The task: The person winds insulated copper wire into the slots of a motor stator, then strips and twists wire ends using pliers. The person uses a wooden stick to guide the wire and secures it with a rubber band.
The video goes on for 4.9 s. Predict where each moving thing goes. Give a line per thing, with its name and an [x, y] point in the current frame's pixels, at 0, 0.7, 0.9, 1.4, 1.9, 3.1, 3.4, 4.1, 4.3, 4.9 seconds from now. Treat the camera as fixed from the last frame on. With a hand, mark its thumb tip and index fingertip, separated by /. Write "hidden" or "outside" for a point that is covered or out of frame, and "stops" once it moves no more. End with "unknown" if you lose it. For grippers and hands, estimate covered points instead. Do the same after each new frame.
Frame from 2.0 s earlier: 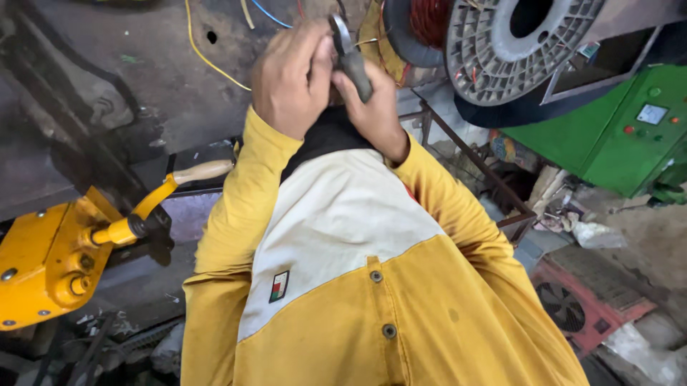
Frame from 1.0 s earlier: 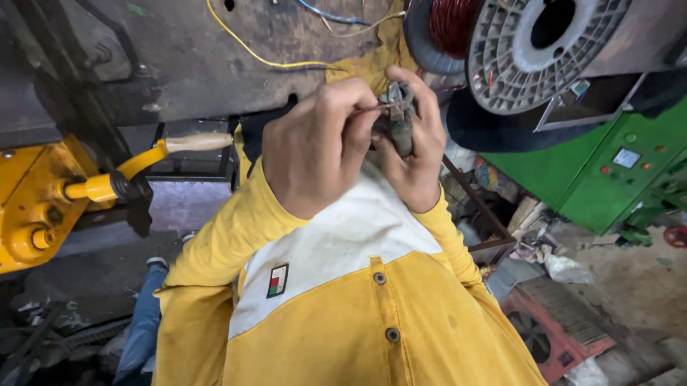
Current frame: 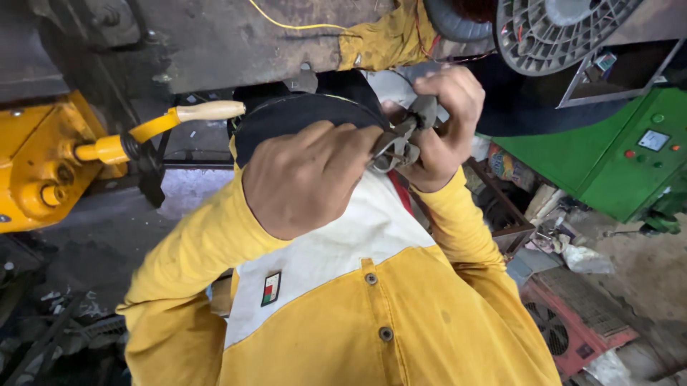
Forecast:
grey-handled cutting pliers: [406, 137] [395, 148] [387, 128] [402, 92] [380, 152] [281, 113] [317, 182] [215, 157] [254, 162] [242, 145]
thin red lead wire: [343, 155] [305, 263] [297, 263] [307, 181] [310, 186] [164, 172] [147, 168] [148, 201] stops
left hand: [360, 157]/[368, 132] [360, 162]/[358, 155] [353, 155]/[346, 147] [318, 85]/[318, 86] [308, 86]/[313, 94] [179, 191]/[168, 189] [167, 186]/[158, 186] [180, 189]/[160, 184] [179, 192]/[158, 183] [171, 182]/[166, 189]
right hand: [372, 113]/[403, 107] [380, 180]/[373, 167] [374, 158]/[391, 138] [382, 116]/[389, 113] [355, 144]/[366, 132] [305, 150]/[303, 119] [271, 196]/[265, 163] [240, 202]/[257, 172] [252, 195]/[264, 159] [264, 175]/[270, 160]

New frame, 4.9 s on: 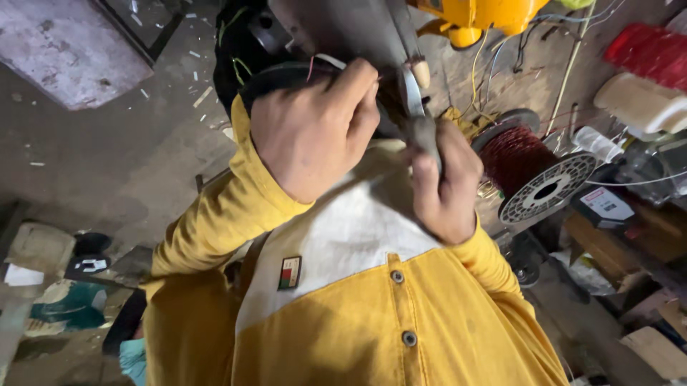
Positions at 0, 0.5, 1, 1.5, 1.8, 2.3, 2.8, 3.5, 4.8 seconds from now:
grey-handled cutting pliers: [420, 123] [435, 127] [424, 120] [432, 127] [465, 122] [455, 127] [454, 142] [445, 105] [460, 119]
thin red lead wire: [311, 70] [302, 71] [291, 85] [291, 79] [326, 63] [332, 167] [343, 171] [360, 160] [298, 108]
left hand: [374, 91]/[364, 90] [372, 101]/[366, 91] [375, 109]/[378, 80] [382, 104]/[378, 86] [378, 105]/[369, 105] [364, 90]/[375, 111] [369, 82]/[374, 108] [390, 88]/[402, 108] [388, 82]/[392, 68]
right hand: [426, 159]/[416, 150] [431, 148]/[416, 143] [428, 149]/[418, 143] [429, 141]/[418, 145] [458, 155]/[429, 143] [454, 152]/[445, 152] [441, 144]/[448, 135] [455, 139]/[460, 136] [458, 140]/[445, 141]

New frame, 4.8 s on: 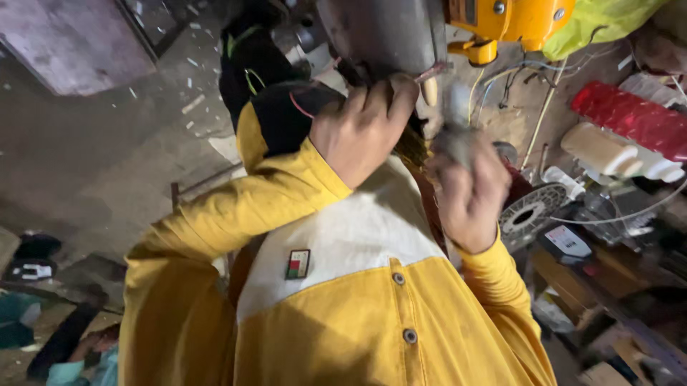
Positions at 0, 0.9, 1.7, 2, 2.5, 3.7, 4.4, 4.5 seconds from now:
grey-handled cutting pliers: [455, 134] [464, 127] [484, 155] [476, 95] [485, 114] stops
thin red lead wire: [303, 109] [421, 86] [422, 90] [403, 115] [444, 120] [464, 178] [468, 207] [470, 208]
left hand: [391, 95]/[397, 82] [406, 98]/[400, 100] [407, 103]/[407, 101] [458, 157]/[470, 137] [469, 213]/[496, 201] [495, 232]/[495, 224] [480, 215]/[475, 205] [480, 214]/[475, 209]
right hand: [454, 151]/[440, 154] [470, 153]/[449, 152] [475, 150]/[467, 136] [474, 96]/[483, 103] [479, 224]/[483, 210] [460, 225]/[468, 222] [448, 221]/[443, 207] [451, 221]/[446, 209]

